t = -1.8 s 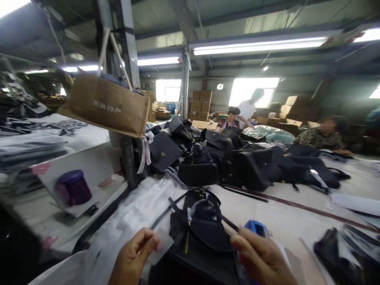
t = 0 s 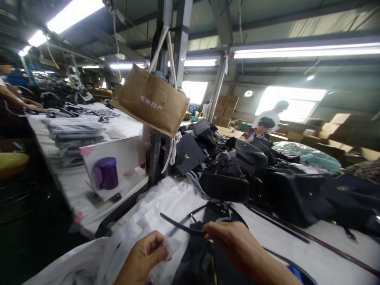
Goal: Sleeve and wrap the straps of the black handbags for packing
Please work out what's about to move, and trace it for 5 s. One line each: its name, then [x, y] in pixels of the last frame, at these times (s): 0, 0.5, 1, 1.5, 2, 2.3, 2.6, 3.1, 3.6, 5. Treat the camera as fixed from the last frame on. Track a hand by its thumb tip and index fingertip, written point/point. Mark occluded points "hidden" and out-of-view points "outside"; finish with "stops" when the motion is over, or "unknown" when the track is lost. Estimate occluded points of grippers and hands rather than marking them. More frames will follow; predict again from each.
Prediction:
black handbag with straps and gold zipper: [213, 257] [211, 261] [210, 260] [212, 262] [219, 266] [217, 267] [219, 263] [216, 249] [216, 246] outside
long translucent strap sleeve: [169, 252] [161, 255] [160, 258] [160, 261] [168, 273] [175, 274] [169, 256] [176, 233] [182, 223] outside
left hand: [170, 246]/[166, 250] [165, 248]/[161, 252] [163, 249]/[159, 254] [165, 261]/[164, 261] [174, 266]/[175, 274] [178, 266]/[176, 277] [174, 243]/[170, 256] [178, 224]/[179, 231] [184, 216]/[185, 220] outside
right hand: [209, 234]/[209, 242] [222, 242]/[220, 252] [227, 246]/[223, 256] [227, 242]/[224, 253] [218, 238]/[220, 245] [193, 272]/[186, 252] [189, 255]/[184, 235] [203, 212]/[203, 211] [207, 209]/[205, 210] [202, 217]/[197, 210]

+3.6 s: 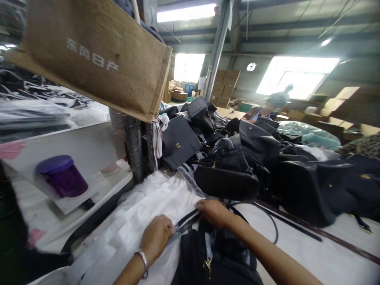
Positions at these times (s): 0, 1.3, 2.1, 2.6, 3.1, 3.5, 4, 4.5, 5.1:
right hand: [204, 216]/[201, 216] outside unknown

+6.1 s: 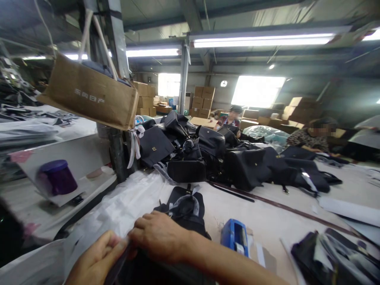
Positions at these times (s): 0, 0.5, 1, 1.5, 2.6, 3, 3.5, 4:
black handbag with straps and gold zipper: [175, 245] [175, 249] [176, 242] [178, 236] [181, 232] [180, 231] [179, 232] [181, 234]
long translucent strap sleeve: [118, 268] [122, 261] [119, 260] [131, 239] [152, 220] [152, 219] [154, 219] [158, 221]
left hand: [130, 237]/[123, 255] [138, 226]/[131, 237] [151, 214]/[145, 219] [156, 207]/[151, 212] [172, 199]/[169, 200] [172, 198]/[168, 199] [175, 196]/[171, 198] [175, 198]/[173, 199]
right hand: [135, 250]/[134, 243] [148, 233]/[144, 225] [160, 219]/[155, 215] [167, 207]/[163, 209] [175, 203]/[168, 198] [184, 199]/[183, 201] [184, 197]/[183, 196] [186, 204]/[183, 202]

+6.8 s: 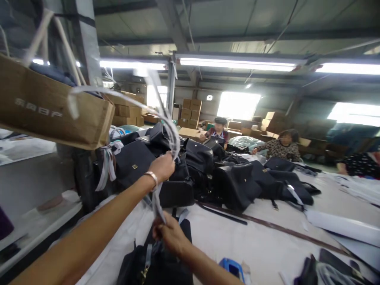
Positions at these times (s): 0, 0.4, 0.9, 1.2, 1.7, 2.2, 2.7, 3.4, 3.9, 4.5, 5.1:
black handbag with straps and gold zipper: [163, 261] [162, 281] [159, 276] [155, 265] [155, 276] [158, 258] [156, 238] [161, 241] [167, 248] [166, 267] [165, 274]
long translucent strap sleeve: [169, 146] [186, 186] [180, 188] [179, 189] [180, 189] [184, 186] [189, 180] [185, 178] [187, 180] [182, 182] [193, 181]
left hand: [175, 161]/[172, 160] [171, 208]/[170, 215] [168, 234]/[169, 240] [164, 217]/[170, 213] [174, 205]/[173, 206] [169, 220]/[175, 223] [169, 228]/[175, 229] [182, 189]/[181, 196] [183, 200]/[182, 208] [174, 195]/[175, 197] [185, 198]/[184, 196]
right hand: [154, 223]/[156, 226] [178, 202]/[173, 211] [165, 219]/[170, 220] [163, 218]/[167, 218] [166, 232]/[168, 228] [175, 213]/[176, 214] [177, 197]/[176, 205] [175, 210]/[175, 222] [178, 207]/[177, 214] [169, 226]/[173, 225] [192, 211]/[186, 214]

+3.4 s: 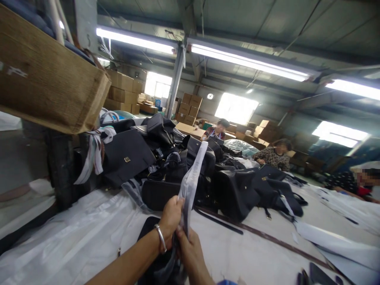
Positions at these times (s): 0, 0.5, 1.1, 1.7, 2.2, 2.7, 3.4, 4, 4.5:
black handbag with straps and gold zipper: [157, 265] [165, 276] outside outside outside outside outside outside outside
long translucent strap sleeve: [190, 184] [192, 186] [185, 188] [201, 189] [198, 182] [197, 188] [184, 187] [185, 192] [182, 190]
left hand: [185, 196]/[184, 205] [186, 211]/[185, 221] [176, 203]/[175, 205] [192, 211]/[189, 207] [200, 204]/[196, 210] [200, 219]/[202, 223] [181, 201]/[183, 209] [185, 214]/[185, 220] [182, 214]/[182, 221]
right hand: [178, 225]/[174, 238] [181, 220]/[178, 227] [167, 242]/[171, 239] [199, 228]/[190, 229] [193, 237]/[184, 245] [189, 233]/[184, 238] [172, 277]/[171, 268] [170, 257]/[174, 255] [172, 256]/[174, 261]

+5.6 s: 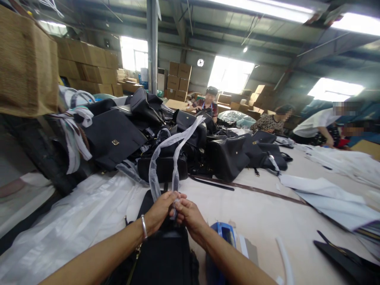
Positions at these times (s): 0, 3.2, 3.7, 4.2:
black handbag with straps and gold zipper: [163, 257] outside outside outside
long translucent strap sleeve: [176, 162] [163, 160] stops
right hand: [175, 202]/[174, 209] [123, 265]/[129, 252] [145, 241]/[151, 218] [158, 224]/[160, 210]

